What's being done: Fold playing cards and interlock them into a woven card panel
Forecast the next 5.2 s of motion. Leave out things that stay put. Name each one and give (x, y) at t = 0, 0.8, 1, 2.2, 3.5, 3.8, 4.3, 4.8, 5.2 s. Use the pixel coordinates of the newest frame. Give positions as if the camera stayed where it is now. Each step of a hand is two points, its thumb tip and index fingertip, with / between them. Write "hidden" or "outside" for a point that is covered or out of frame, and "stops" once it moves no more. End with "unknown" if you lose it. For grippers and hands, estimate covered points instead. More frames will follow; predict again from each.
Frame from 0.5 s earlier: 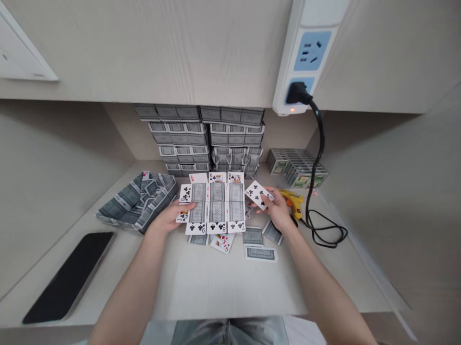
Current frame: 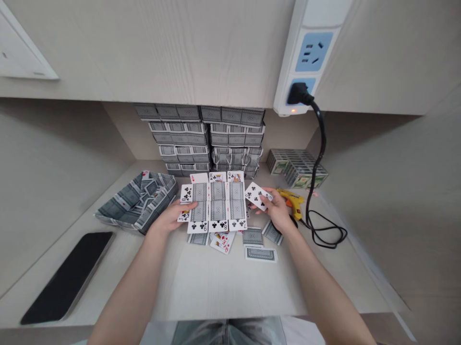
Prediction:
woven playing card panel: (216, 202) (218, 211) (219, 211) (224, 214) (204, 179) (209, 186) (212, 191) (209, 190) (208, 188)
six of clubs card: (259, 196) (258, 204) (258, 204) (257, 204) (226, 156) (234, 166) (239, 174) (236, 172) (236, 171)
king of diamonds card: hidden hidden hidden hidden hidden hidden (235, 220) (235, 213) (246, 198)
left hand: (198, 206)/(201, 198) (201, 211)/(204, 205) (202, 211)/(204, 206) (209, 215)/(210, 208) (187, 193)/(188, 186) (192, 196)/(194, 188) (196, 199)/(198, 191) (193, 199)/(196, 191) (190, 199)/(192, 189)
right hand: (261, 196)/(262, 191) (259, 201)/(257, 198) (258, 202)/(257, 199) (253, 208)/(256, 200) (231, 230)/(238, 199) (238, 217)/(241, 199) (240, 218)/(241, 202) (243, 211)/(243, 212) (256, 198)/(257, 200)

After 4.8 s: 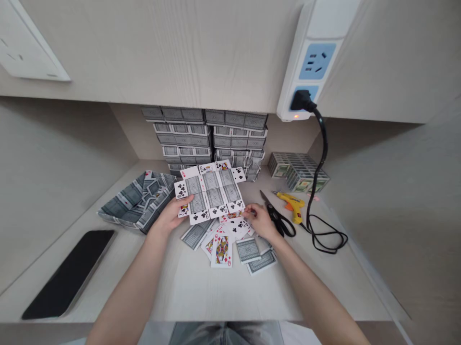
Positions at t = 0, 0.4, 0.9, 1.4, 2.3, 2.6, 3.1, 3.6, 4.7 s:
woven playing card panel: (211, 191) (210, 189) (212, 193) (210, 191) (212, 196) (213, 197) (218, 199) (219, 199) (225, 199)
six of clubs card: (238, 174) (239, 173) (241, 176) (239, 174) (243, 182) (246, 186) (249, 188) (249, 188) (256, 188)
king of diamonds card: (236, 215) (248, 201) (259, 192) (252, 195) (252, 201) (251, 203) (251, 205) (250, 204) (256, 204)
left hand: (195, 200)/(198, 192) (193, 199)/(195, 190) (193, 200)/(197, 192) (192, 199)/(196, 191) (194, 202)/(197, 194) (195, 202)/(198, 195) (200, 203)/(202, 195) (201, 204)/(203, 197) (207, 204)/(209, 199)
right hand: (244, 213)/(245, 214) (257, 200)/(258, 203) (267, 198)/(269, 197) (257, 202)/(258, 202) (258, 205)/(258, 206) (257, 206)/(258, 208) (253, 208)/(254, 213) (251, 208)/(252, 213) (253, 206)/(260, 209)

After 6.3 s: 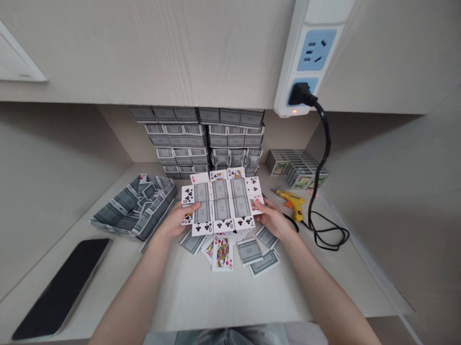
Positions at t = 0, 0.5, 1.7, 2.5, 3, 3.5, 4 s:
woven playing card panel: (221, 200) (224, 227) (224, 201) (225, 205) (225, 206) (227, 206) (231, 213)
six of clubs card: (253, 187) (262, 229) (249, 226) (249, 233) (248, 234) (247, 235) (251, 246)
king of diamonds card: (256, 204) (258, 252) (231, 236) (230, 240) (230, 242) (232, 241) (232, 252)
left hand: (202, 207)/(204, 200) (201, 207)/(205, 207) (219, 221)/(218, 207) (221, 224)/(220, 211) (220, 225)/(220, 210) (221, 226)/(221, 210) (224, 232)/(226, 211)
right hand: (257, 204)/(255, 203) (252, 212)/(248, 208) (256, 204)/(248, 206) (247, 208)/(235, 212) (247, 209)/(237, 211) (246, 210)/(242, 219) (251, 206)/(247, 204)

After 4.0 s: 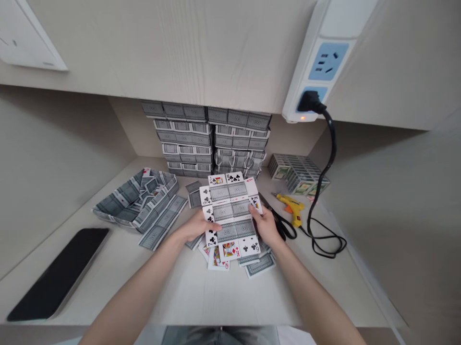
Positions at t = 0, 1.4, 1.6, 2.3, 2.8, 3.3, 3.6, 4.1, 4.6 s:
woven playing card panel: (231, 213) (233, 218) (233, 219) (233, 215) (231, 228) (232, 229) (231, 231) (239, 210) (236, 195)
six of clubs card: (249, 246) (248, 254) (248, 254) (246, 250) (236, 276) (237, 274) (236, 276) (224, 241) (209, 223)
king of diamonds card: (229, 251) (228, 256) (228, 257) (227, 252) (214, 267) (215, 267) (214, 268) (213, 221) (203, 201)
left hand: (223, 230)/(226, 210) (222, 234)/(226, 214) (222, 235)/(226, 216) (226, 214)/(227, 206) (225, 214)/(225, 210) (226, 216)/(226, 209) (226, 217)/(227, 212) (204, 198)/(223, 208) (218, 210)/(218, 199)
right hand: (251, 207)/(247, 205) (251, 213)/(247, 212) (248, 214)/(245, 215) (249, 208)/(250, 219) (258, 200)/(248, 205) (252, 205)/(253, 216) (255, 203)/(250, 204) (264, 202)/(265, 198) (280, 194)/(276, 197)

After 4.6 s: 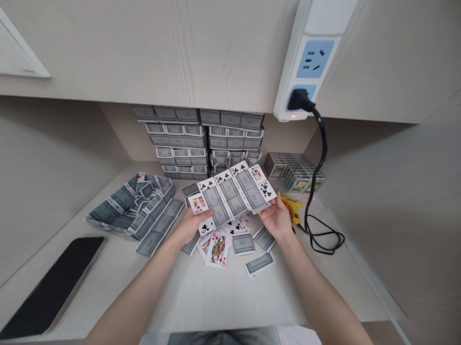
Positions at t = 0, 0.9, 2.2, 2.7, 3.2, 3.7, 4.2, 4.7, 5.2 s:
woven playing card panel: (233, 196) (227, 198) (230, 205) (230, 205) (235, 212) (232, 211) (235, 216) (236, 213) (236, 218)
six of clubs card: (206, 226) (202, 224) (203, 228) (202, 228) (206, 234) (201, 232) (203, 236) stops
left hand: (215, 212)/(214, 201) (212, 210)/(210, 203) (214, 215)/(213, 206) (213, 215)/(213, 206) (220, 222)/(220, 213) (213, 220)/(216, 212) (217, 224)/(220, 213) stops
right hand: (276, 194)/(273, 197) (260, 200)/(253, 200) (259, 201)/(252, 203) (266, 196)/(257, 197) (263, 199)/(263, 210) (265, 195)/(253, 196) (260, 200)/(258, 190) (263, 200)/(255, 203) (263, 205)/(255, 210)

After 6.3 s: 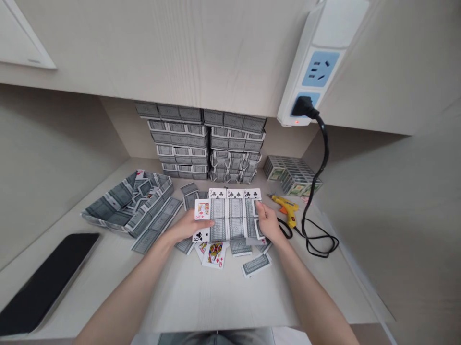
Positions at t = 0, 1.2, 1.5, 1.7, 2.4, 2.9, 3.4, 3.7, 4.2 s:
woven playing card panel: (233, 216) (221, 189) (221, 190) (220, 191) (222, 192) (222, 194) (223, 195) (226, 197) (222, 195)
six of clubs card: (201, 236) (196, 169) (200, 167) (201, 166) (205, 167) (208, 168) (208, 168) (214, 171) (209, 167)
king of diamonds card: (202, 209) (215, 162) (218, 161) (220, 161) (227, 164) (229, 167) (228, 167) (235, 169) (229, 166)
left hand: (216, 224)/(217, 212) (216, 214)/(210, 199) (217, 213)/(208, 194) (217, 213)/(208, 194) (215, 214)/(209, 195) (215, 215)/(209, 197) (216, 216)/(209, 197) (217, 218)/(212, 198) (214, 215)/(208, 196)
right hand: (257, 204)/(255, 213) (247, 210)/(239, 210) (244, 216)/(238, 210) (253, 203)/(237, 213) (242, 214)/(239, 221) (240, 220)/(242, 228) (240, 219)/(244, 226) (238, 217)/(244, 225) (236, 221)/(238, 228)

